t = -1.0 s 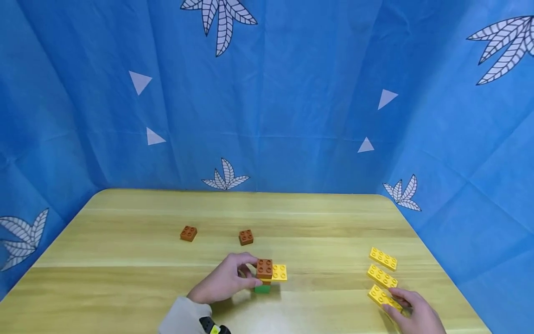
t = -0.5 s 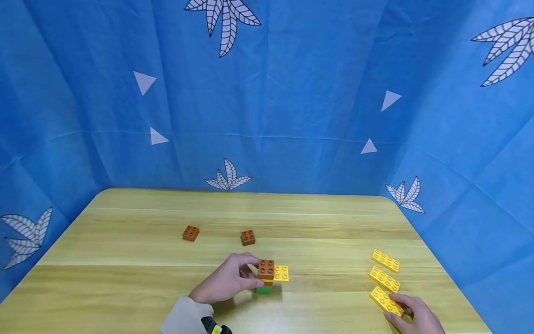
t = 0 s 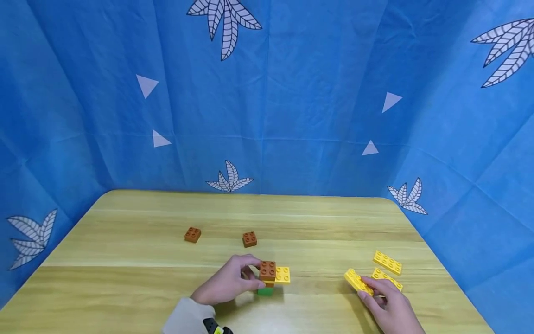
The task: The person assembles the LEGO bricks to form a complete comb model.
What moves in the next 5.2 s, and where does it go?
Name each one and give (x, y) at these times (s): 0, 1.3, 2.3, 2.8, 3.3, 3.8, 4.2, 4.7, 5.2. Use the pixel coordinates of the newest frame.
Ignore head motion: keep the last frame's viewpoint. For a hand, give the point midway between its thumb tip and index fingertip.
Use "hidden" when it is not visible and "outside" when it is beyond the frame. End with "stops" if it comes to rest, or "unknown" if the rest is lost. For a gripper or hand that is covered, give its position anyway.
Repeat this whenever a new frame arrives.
yellow 2x4 LEGO plate: (359, 283) (279, 266) stops
left hand: (269, 274) (271, 276) (272, 263) stops
right hand: (359, 283) (281, 265) (279, 265) (279, 263) (280, 264) (280, 265) (280, 266) (274, 272) (271, 275)

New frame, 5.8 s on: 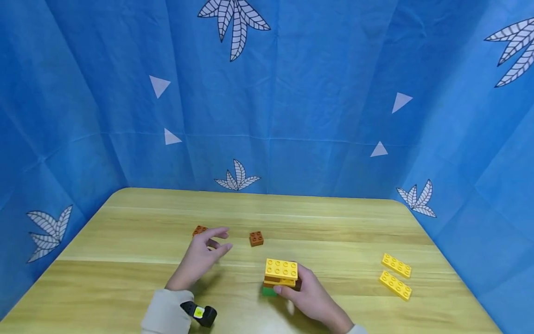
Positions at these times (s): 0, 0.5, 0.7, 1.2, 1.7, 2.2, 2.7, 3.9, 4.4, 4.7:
brown 2x2 LEGO brick: (199, 230) (199, 230) (200, 232) (201, 231) (201, 230) (202, 236) (207, 238) (259, 243) (269, 252) (272, 255)
left hand: (234, 236) (204, 225) (202, 227) (204, 229) (205, 231) (204, 235) (209, 236) (259, 242) (270, 251) (273, 255)

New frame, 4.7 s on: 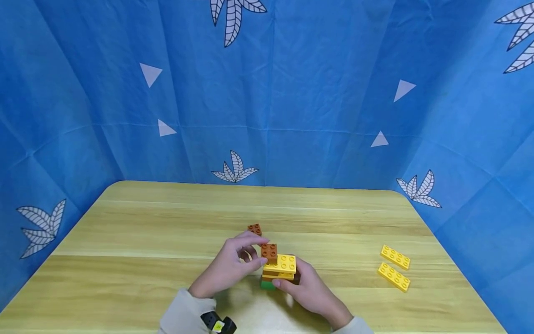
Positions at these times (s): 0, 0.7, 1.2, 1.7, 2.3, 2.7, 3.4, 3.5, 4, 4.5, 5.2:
yellow 2x4 LEGO plate: (281, 264) (284, 261) (288, 263) (293, 263) stops
brown 2x2 LEGO brick: (269, 252) (272, 256) (278, 258) (280, 258) stops
green, brown and yellow LEGO stack: (271, 278) (277, 277) (280, 278) stops
left hand: (270, 250) (275, 253) (281, 255) (283, 255) (284, 255) (285, 256) (284, 256) (284, 256) (285, 259) (285, 263) (284, 265)
right hand: (276, 271) (283, 255) (287, 249) (283, 252) (287, 253) (287, 255) (287, 255) (287, 254) (328, 241) (356, 248) (394, 258)

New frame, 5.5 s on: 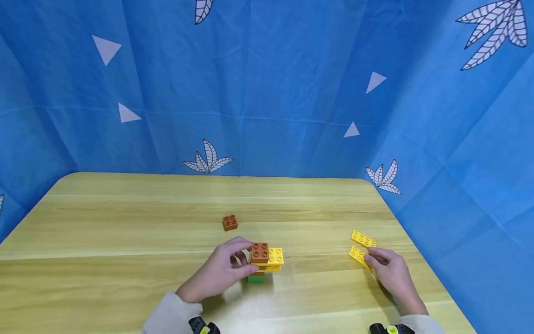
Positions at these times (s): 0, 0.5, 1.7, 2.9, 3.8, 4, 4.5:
yellow 2x4 LEGO plate: (361, 258) (362, 258) (364, 253) (302, 238) (271, 246) (267, 250) (260, 251)
right hand: (366, 251) (363, 255) (362, 249) (307, 234) (281, 242) (276, 245) (269, 247)

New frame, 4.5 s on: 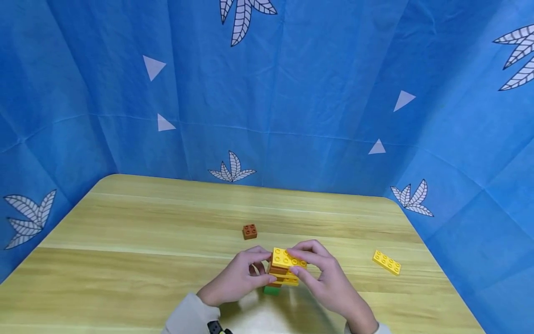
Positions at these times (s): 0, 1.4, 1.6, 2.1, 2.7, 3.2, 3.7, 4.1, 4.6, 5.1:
right hand: (290, 259) (290, 258) (290, 256) (291, 258) (290, 258) (289, 260) (287, 258) (281, 269) stops

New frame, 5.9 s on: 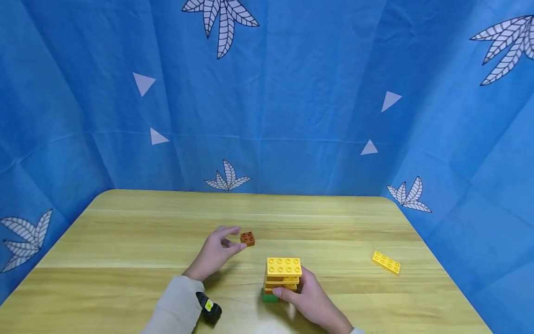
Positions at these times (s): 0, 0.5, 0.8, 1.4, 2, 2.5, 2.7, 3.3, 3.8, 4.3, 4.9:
brown 2x2 LEGO brick: (248, 238) (248, 238) (248, 239) (249, 239) (248, 241) (250, 239) (256, 237) (270, 245) (276, 257) (277, 260) (277, 261)
left hand: (246, 235) (249, 234) (251, 234) (251, 237) (250, 238) (251, 236) (257, 234) (271, 241) (278, 252) (280, 256) (281, 257)

